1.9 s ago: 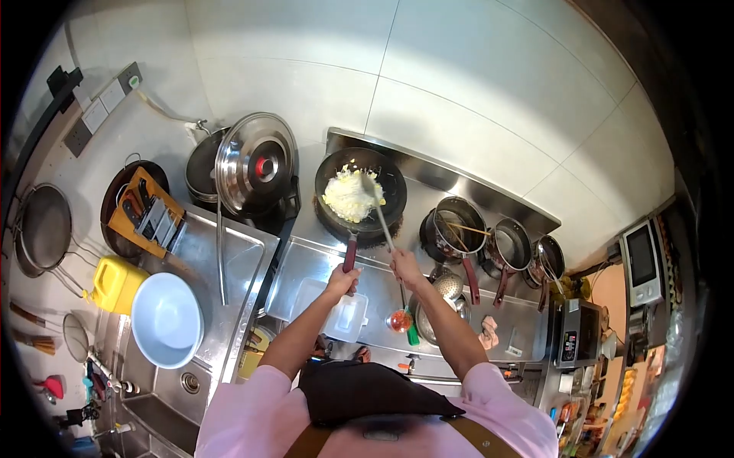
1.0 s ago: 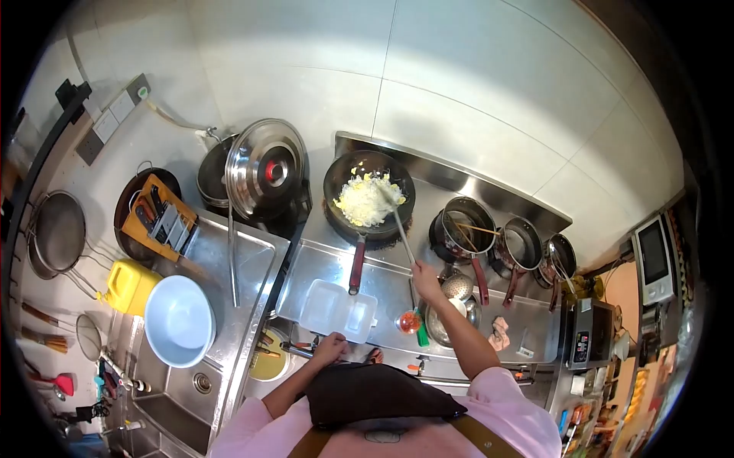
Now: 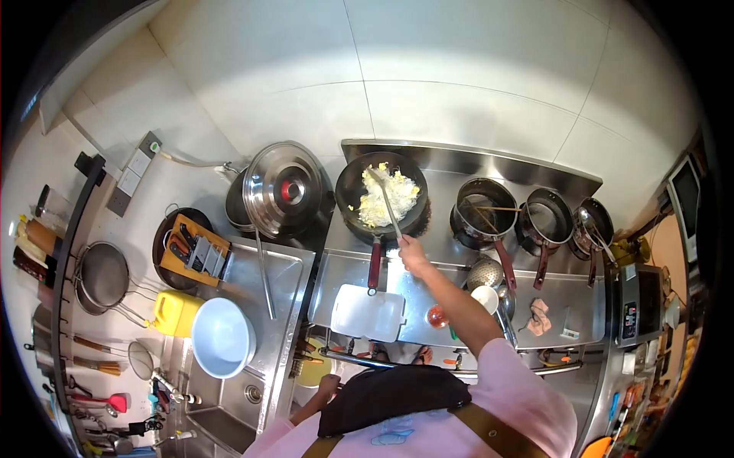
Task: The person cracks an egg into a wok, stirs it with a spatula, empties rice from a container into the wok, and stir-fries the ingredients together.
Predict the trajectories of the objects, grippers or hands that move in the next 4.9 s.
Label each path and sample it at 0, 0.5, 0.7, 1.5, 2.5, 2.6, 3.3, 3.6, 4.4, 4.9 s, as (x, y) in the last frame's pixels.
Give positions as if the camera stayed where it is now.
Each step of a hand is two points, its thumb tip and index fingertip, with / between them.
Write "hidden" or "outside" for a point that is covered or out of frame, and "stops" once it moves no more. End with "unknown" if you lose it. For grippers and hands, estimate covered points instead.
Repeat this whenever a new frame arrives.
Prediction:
long metal spatula: (387, 203) (383, 216) (395, 215) (400, 220) (400, 221) (394, 219) (376, 187) (375, 216) (398, 238) (383, 235)
left hand: (341, 377)/(341, 381) (343, 379)/(344, 380) (343, 377)/(343, 378) (339, 371)/(340, 372) (337, 337)/(340, 335) (338, 331)/(342, 329) (363, 280)/(366, 278) (383, 265)/(382, 265) (367, 265)/(361, 275) (372, 267)/(368, 271)
right hand: (401, 237)/(398, 239) (401, 254)/(398, 261) (403, 250)/(402, 253) (416, 257)/(417, 259) (410, 255)/(411, 256) (406, 257)/(405, 257) (378, 199)/(381, 199) (413, 229)/(415, 227) (435, 254)/(441, 250) (425, 263)/(425, 256)

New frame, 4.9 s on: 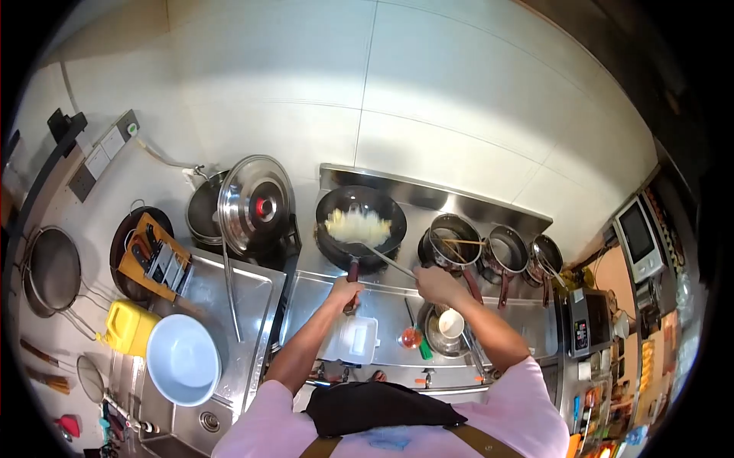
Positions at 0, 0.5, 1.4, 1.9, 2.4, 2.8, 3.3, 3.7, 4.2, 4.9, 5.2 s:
long metal spatula: (383, 258) (366, 239) (357, 230) (369, 246) (369, 247) (375, 251) (358, 229) (366, 250) (365, 234) (374, 222) (374, 250)
left hand: (362, 290)/(358, 293) (341, 291)/(340, 293) (338, 380)/(338, 377) (336, 380)/(337, 377) (334, 379)/(335, 376) (335, 378)/(336, 377) (333, 379)/(335, 377) (334, 378)/(336, 377) (334, 378)/(337, 375) (323, 378)/(326, 372) (321, 379)/(322, 373)
right hand: (424, 284)/(422, 278) (390, 270)/(389, 266) (382, 262)/(379, 261) (397, 280)/(396, 273) (396, 282)/(394, 276) (399, 287)/(397, 282) (379, 264)/(376, 259) (391, 289)/(387, 284) (377, 270)/(374, 269) (387, 256)/(386, 253) (398, 290)/(397, 287)

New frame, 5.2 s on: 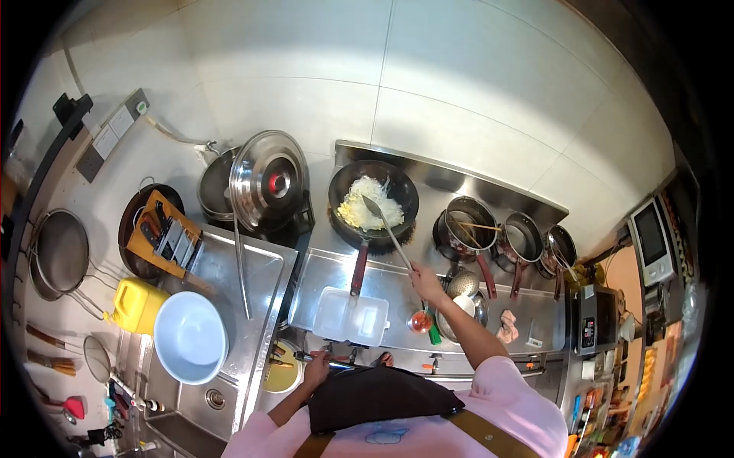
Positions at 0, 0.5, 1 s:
right hand: (411, 272)/(410, 269) (420, 277)/(418, 274) (414, 258)/(413, 255)

